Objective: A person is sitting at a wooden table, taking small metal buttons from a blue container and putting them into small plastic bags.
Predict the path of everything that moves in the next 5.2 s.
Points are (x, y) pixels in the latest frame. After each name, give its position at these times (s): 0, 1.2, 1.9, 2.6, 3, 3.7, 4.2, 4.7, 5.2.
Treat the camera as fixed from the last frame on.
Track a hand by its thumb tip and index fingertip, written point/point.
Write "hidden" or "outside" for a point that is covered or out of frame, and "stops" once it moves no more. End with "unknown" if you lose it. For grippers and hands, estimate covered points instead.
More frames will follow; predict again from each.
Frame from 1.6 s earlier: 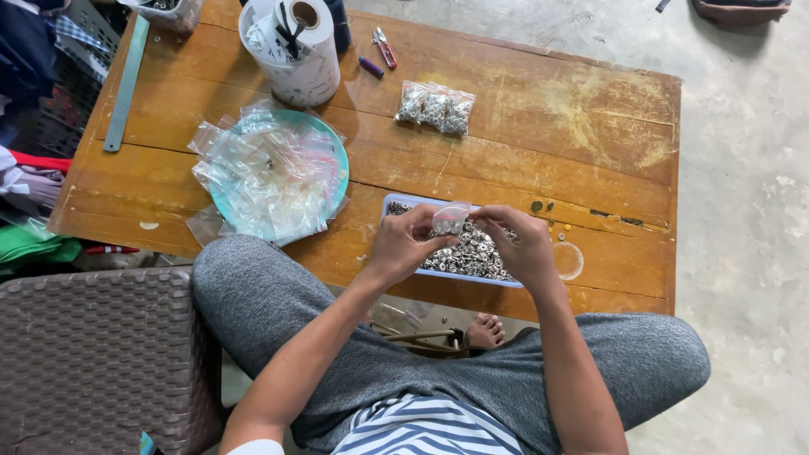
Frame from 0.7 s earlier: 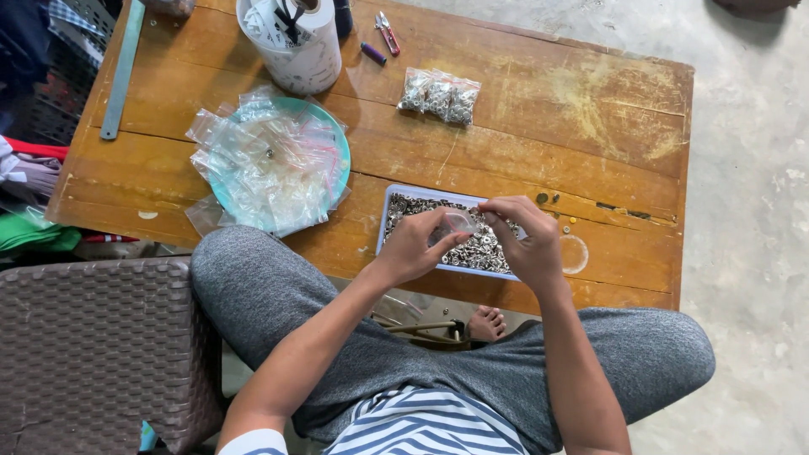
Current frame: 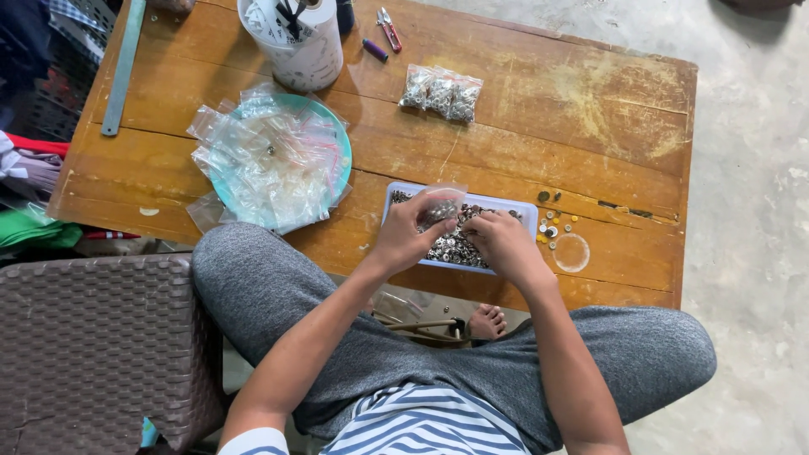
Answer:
small clear zip bag of metal buttons: (440, 207) (442, 220) (445, 223) (445, 223) (447, 222) (447, 225) (451, 227) (450, 212) (449, 217)
left hand: (463, 224)/(456, 206) (467, 228)/(456, 204) (469, 232)/(461, 207) (469, 232)/(460, 210) (470, 232)/(460, 211) (469, 235)/(461, 214) (472, 244)/(467, 217) (464, 231)/(461, 209) (467, 230)/(469, 209)
right hand: (474, 241)/(467, 232) (479, 230)/(478, 227) (479, 231)/(478, 226) (487, 230)/(478, 225) (483, 231)/(476, 225) (484, 214)/(481, 206) (485, 212)/(480, 202) (472, 241)/(467, 226) (474, 234)/(468, 225)

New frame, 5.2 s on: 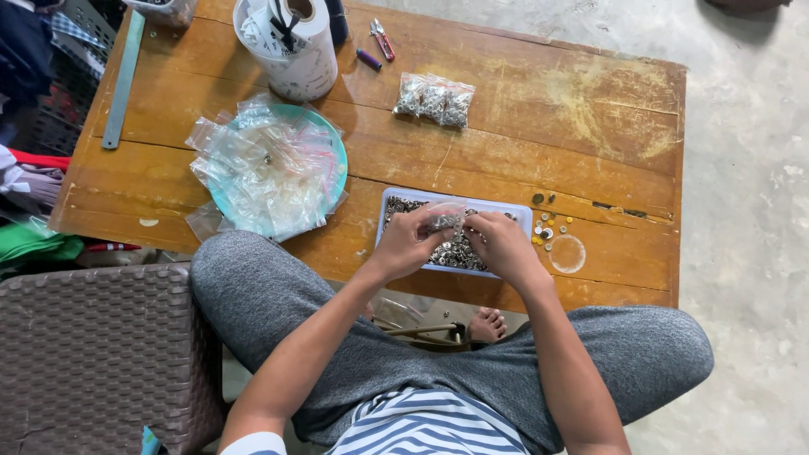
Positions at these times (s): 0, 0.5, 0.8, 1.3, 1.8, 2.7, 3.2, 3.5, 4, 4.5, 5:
small clear zip bag of metal buttons: (442, 220) (441, 217) (445, 220) (451, 231) (452, 233) (451, 233) (439, 222) (436, 219) (441, 220) (453, 228) (454, 236)
left hand: (461, 232)/(463, 211) (457, 227)/(455, 211) (457, 231)/(456, 219) (465, 249)/(462, 219) (467, 251)/(464, 224) (467, 248)/(465, 223) (467, 232)/(459, 226) (461, 223)/(456, 217) (471, 236)/(459, 225) (473, 251)/(464, 234) (472, 257)/(459, 245)
right hand: (470, 237)/(464, 228) (478, 226)/(469, 218) (481, 222)/(481, 207) (484, 217)/(479, 203) (473, 222)/(466, 214) (472, 220)/(470, 212) (472, 234)/(469, 216) (466, 247)/(461, 236) (470, 235)/(468, 226) (483, 214)/(477, 206) (471, 225)/(468, 218)

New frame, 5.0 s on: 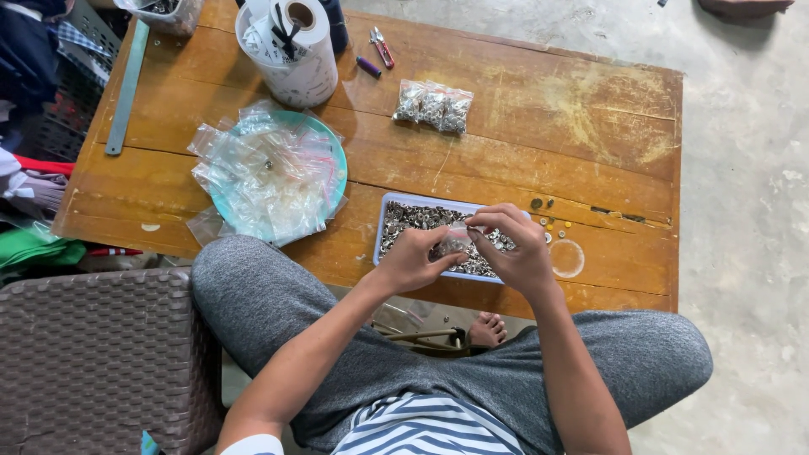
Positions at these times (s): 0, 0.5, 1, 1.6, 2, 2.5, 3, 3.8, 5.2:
small clear zip bag of metal buttons: (453, 241) (451, 241) (448, 238) (455, 238) (450, 229) (441, 226) (434, 228) (440, 234) (450, 229)
left hand: (470, 262)/(458, 250) (462, 257)/(459, 240) (466, 261)/(465, 233) (467, 261)/(463, 240) (463, 248)/(458, 243) (468, 234)/(466, 231) (454, 234)/(456, 233) (465, 245)/(453, 234) (468, 247)/(467, 221)
right hand: (470, 230)/(466, 223) (472, 226)/(468, 223) (460, 240)/(458, 232) (469, 228)/(467, 226) (471, 225)/(468, 213) (459, 246)/(463, 231) (458, 250)/(464, 243) (478, 224)/(478, 216) (467, 246)/(464, 240)

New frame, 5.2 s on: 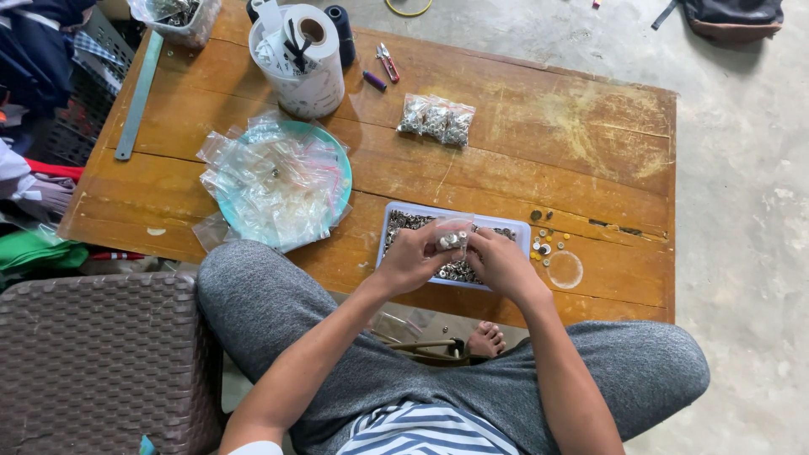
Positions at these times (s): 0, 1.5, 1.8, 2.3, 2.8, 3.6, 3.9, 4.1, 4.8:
small clear zip bag of metal buttons: (451, 238) (447, 238) (443, 237) (445, 245) (442, 224) (431, 228) (436, 237) stops
left hand: (468, 255)/(468, 230) (458, 245)/(460, 238) (462, 250)/(450, 237) (466, 257)/(456, 237) (452, 241)/(445, 218) (455, 242)/(441, 226) (460, 246)/(445, 234) stops
right hand: (467, 255)/(464, 249) (472, 247)/(465, 240) (476, 234)/(471, 226) (466, 234)/(461, 226) (463, 262)/(462, 244) (464, 259)/(460, 251) (466, 256)/(463, 248) (472, 251)/(464, 247) (467, 253)/(474, 246)

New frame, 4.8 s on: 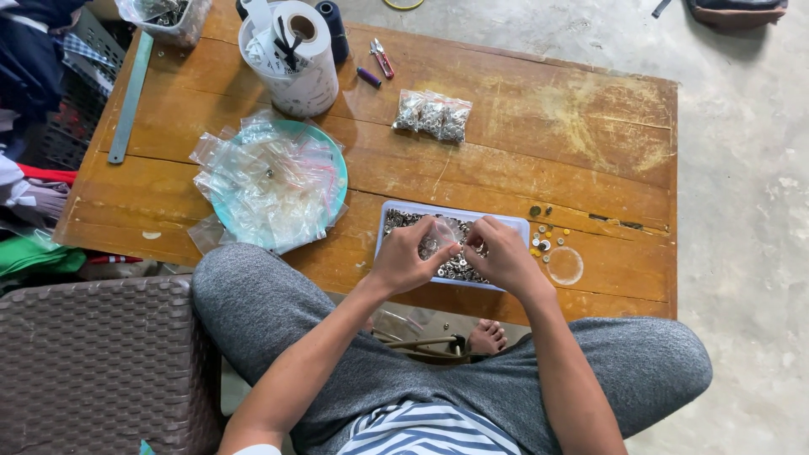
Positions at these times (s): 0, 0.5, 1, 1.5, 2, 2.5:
right hand: (466, 251)/(472, 244) (463, 241)/(461, 229) (464, 237)/(466, 220) (457, 243)/(452, 234) stops

